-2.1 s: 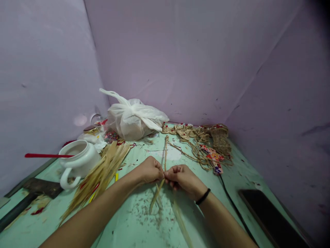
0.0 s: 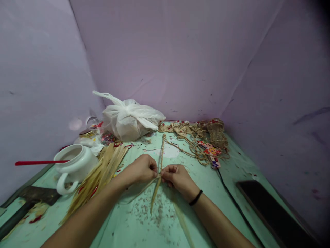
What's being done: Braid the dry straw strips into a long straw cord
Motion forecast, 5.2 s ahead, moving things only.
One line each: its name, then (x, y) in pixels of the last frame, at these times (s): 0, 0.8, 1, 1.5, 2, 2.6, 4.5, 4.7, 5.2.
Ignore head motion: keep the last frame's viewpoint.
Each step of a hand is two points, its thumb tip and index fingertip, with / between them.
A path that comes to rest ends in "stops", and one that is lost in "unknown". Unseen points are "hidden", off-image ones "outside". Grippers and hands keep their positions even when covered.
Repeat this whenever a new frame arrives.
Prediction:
dry straw strip: (138, 193) (142, 199) (163, 210) (172, 208) (175, 212) hidden hidden hidden hidden
left hand: (155, 175)/(156, 177) (160, 176)/(160, 178) (161, 177)/(161, 179) (163, 176)/(165, 176) (165, 175)/(163, 177) (164, 179)/(163, 180) (162, 184)/(162, 188) (158, 175)/(160, 178) (159, 181)/(157, 183)
right hand: (160, 174)/(162, 177) (160, 173)/(163, 177) (162, 172)/(163, 176) (162, 171)/(165, 174) (164, 176)/(167, 176) (168, 182)/(166, 187) (160, 175)/(165, 179) (160, 176)/(164, 180) (165, 178)/(167, 184)

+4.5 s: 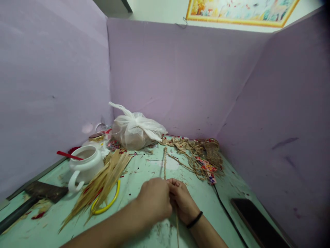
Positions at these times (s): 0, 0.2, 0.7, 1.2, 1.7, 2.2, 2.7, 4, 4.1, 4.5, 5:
dry straw strip: hidden hidden hidden hidden hidden (119, 168) (129, 161) (187, 230) (187, 231) (187, 235) (190, 235)
left hand: (165, 190)/(165, 193) (162, 181)/(163, 184) (161, 189)/(160, 189) (163, 186)/(160, 188) (161, 191)/(161, 192) unknown
right hand: (164, 181)/(167, 186) (164, 182)/(166, 186) (167, 186)/(168, 192) (165, 186)/(167, 195) (171, 177)/(172, 181) (128, 152)/(129, 155) (137, 130)/(138, 132) (164, 189)/(166, 191) (164, 189)/(165, 190) (165, 191)/(166, 193) (166, 192)/(165, 191)

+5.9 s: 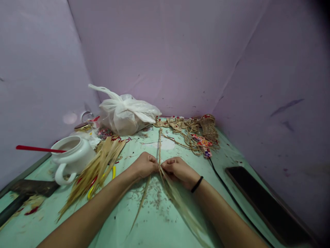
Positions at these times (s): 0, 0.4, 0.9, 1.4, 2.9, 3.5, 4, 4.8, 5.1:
left hand: (158, 169)/(156, 171) (157, 167)/(158, 169) (159, 169)/(160, 173) (159, 169)/(158, 172) (161, 172)/(160, 177) (162, 171)/(159, 174) (161, 172)/(160, 175) (156, 175)/(156, 180) (161, 186)/(164, 186)
right hand: (162, 169)/(164, 173) (162, 169)/(161, 167) (158, 171)/(161, 169) (162, 171)/(162, 172) (162, 173)/(162, 170) (166, 173)/(167, 174) (163, 181)/(163, 184) (161, 172)/(165, 174) (163, 174)/(163, 173)

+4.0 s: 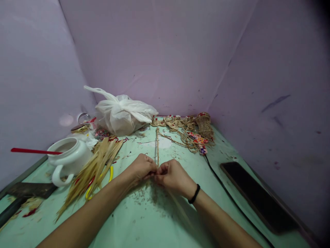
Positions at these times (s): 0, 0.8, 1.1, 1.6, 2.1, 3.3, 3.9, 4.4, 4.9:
left hand: (158, 170)/(156, 173) (153, 173)/(153, 178) (158, 184)/(160, 183) (158, 171)/(161, 174) (158, 174)/(156, 177) (150, 177)/(151, 179) (147, 175)/(147, 178) (114, 139)/(115, 139) (120, 144)/(117, 146)
right hand: (159, 179)/(160, 182) (158, 170)/(161, 172) (160, 171)/(159, 171) (160, 173)/(161, 172) (165, 176)/(161, 179) (155, 173)/(158, 177) stops

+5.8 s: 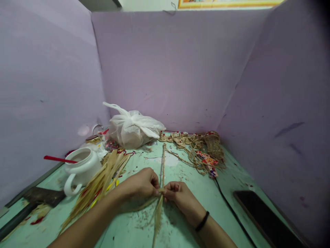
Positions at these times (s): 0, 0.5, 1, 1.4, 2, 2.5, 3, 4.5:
dry straw strip: (141, 205) (138, 209) (163, 222) hidden hidden hidden hidden hidden
left hand: (156, 195)/(157, 194) (154, 195)/(154, 200) (164, 196)/(157, 195) (170, 197)/(164, 198) (164, 196)/(160, 195) (162, 196)/(160, 194) (162, 195)/(159, 196) (162, 197)/(160, 202)
right hand: (160, 192)/(165, 198) (160, 194)/(165, 198) (162, 194)/(165, 195) (161, 192)/(165, 197) (166, 194)/(168, 198) (167, 202)/(164, 209) (162, 196)/(162, 203) (160, 198)/(161, 198)

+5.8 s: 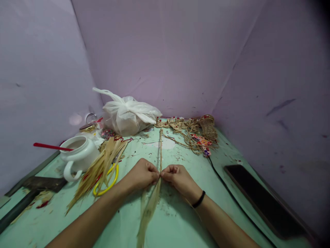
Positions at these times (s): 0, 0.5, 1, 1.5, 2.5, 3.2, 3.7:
dry straw strip: hidden hidden hidden hidden hidden (143, 155) (171, 157)
left hand: (157, 176)/(157, 182) (162, 182)/(160, 189) (158, 177)/(159, 180) (159, 177)/(159, 179) unknown
right hand: (161, 176)/(164, 178) (161, 178)/(162, 176) (159, 180)/(161, 178) (189, 168)/(190, 169) unknown

